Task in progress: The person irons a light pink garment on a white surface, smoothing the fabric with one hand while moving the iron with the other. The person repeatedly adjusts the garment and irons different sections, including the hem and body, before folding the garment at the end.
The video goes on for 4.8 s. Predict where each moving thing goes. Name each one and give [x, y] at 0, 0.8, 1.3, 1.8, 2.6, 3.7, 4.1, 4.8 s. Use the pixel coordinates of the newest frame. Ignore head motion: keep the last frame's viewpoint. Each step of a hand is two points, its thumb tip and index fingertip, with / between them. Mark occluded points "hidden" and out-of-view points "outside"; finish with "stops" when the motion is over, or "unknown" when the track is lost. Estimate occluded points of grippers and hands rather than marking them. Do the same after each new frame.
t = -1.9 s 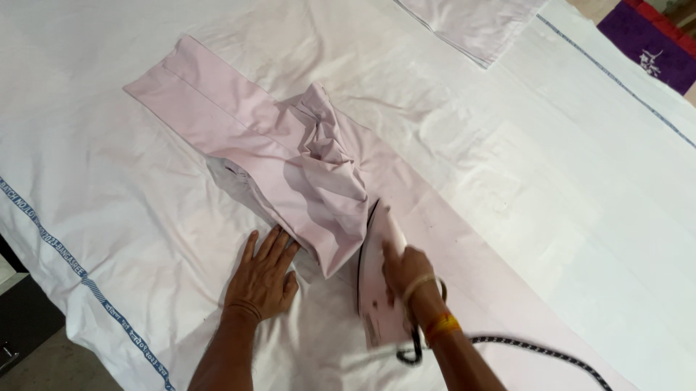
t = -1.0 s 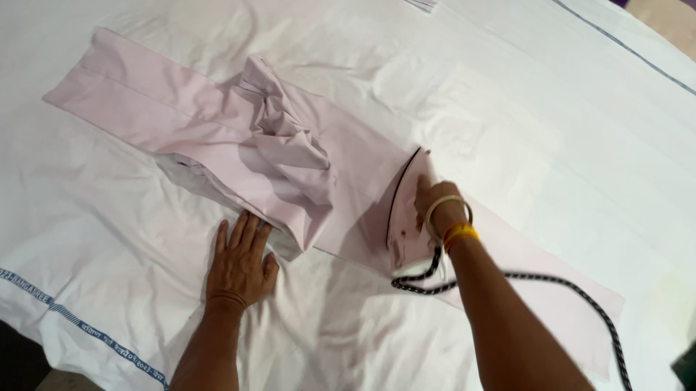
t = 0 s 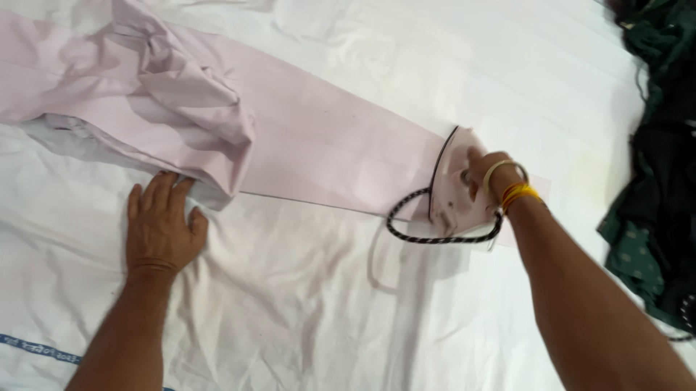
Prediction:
white corded clothes iron: [460, 185] outside [476, 204] [523, 220] [567, 233] [620, 129] [615, 114] [615, 114]
left hand: [194, 211]/[185, 181] [324, 237]/[326, 201] [326, 234]/[327, 195] [332, 233]/[332, 196] [332, 231]/[334, 194] [326, 235]/[323, 196] [320, 236]/[306, 191] [323, 243]/[306, 201]
right hand: [467, 150]/[467, 190] [670, 309]/[677, 298] [464, 181]/[477, 199] [516, 193]/[518, 225] [560, 210]/[562, 242] [572, 155]/[577, 154] [484, 242]/[483, 227] [498, 213]/[502, 207]

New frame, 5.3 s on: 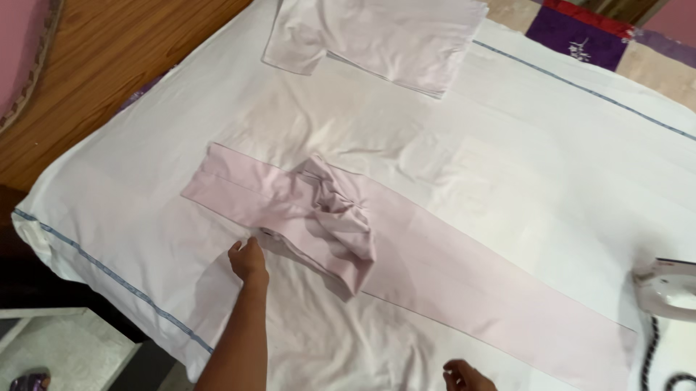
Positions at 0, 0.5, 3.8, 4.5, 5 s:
light pink trousers: [397, 250] [375, 231] [455, 281] [448, 305] [394, 283]
left hand: [252, 238]/[240, 244] [262, 163]/[254, 158] [367, 187]/[359, 185] [251, 217]/[241, 207] [396, 204]/[401, 187]
right hand: [445, 369]/[447, 365] [417, 262]/[419, 259] unknown

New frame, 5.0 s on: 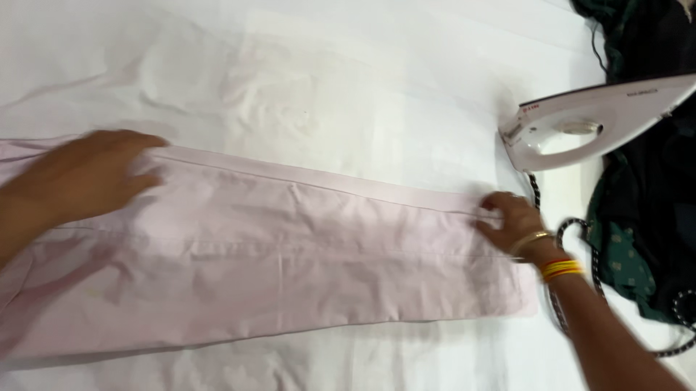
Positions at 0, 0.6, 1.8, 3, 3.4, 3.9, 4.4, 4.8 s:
light pink trousers: [261, 252] [308, 224] [266, 222] [317, 245] [301, 165] [282, 212] [309, 210] [303, 219]
left hand: [150, 180]/[153, 148] [166, 167]/[150, 162] [377, 245]/[370, 204] outside outside [59, 251]/[68, 212] [310, 227]/[293, 185] [411, 251]/[409, 240]
right hand: [471, 223]/[479, 205] [531, 206]/[534, 204] [374, 265]/[399, 215] [502, 232]/[513, 205] [500, 225]/[516, 200] [499, 237]/[520, 209] [507, 254]/[549, 239] [536, 265]/[553, 267]

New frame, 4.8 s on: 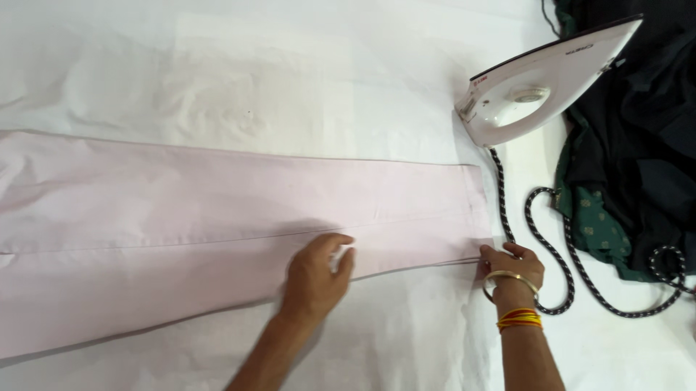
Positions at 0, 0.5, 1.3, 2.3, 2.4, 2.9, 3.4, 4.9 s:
light pink trousers: [234, 230] [252, 230] [185, 226] outside outside outside outside outside
left hand: [349, 252]/[347, 240] [392, 222]/[388, 236] [269, 209]/[277, 206] outside [10, 217]/[16, 185] outside outside [116, 245]/[77, 213]
right hand: [484, 248]/[500, 248] [451, 232]/[454, 225] [304, 275]/[307, 261] [139, 252]/[151, 224] [144, 240]/[156, 215] [99, 166]/[89, 151] [33, 123]/[57, 116] [75, 204]/[65, 161]

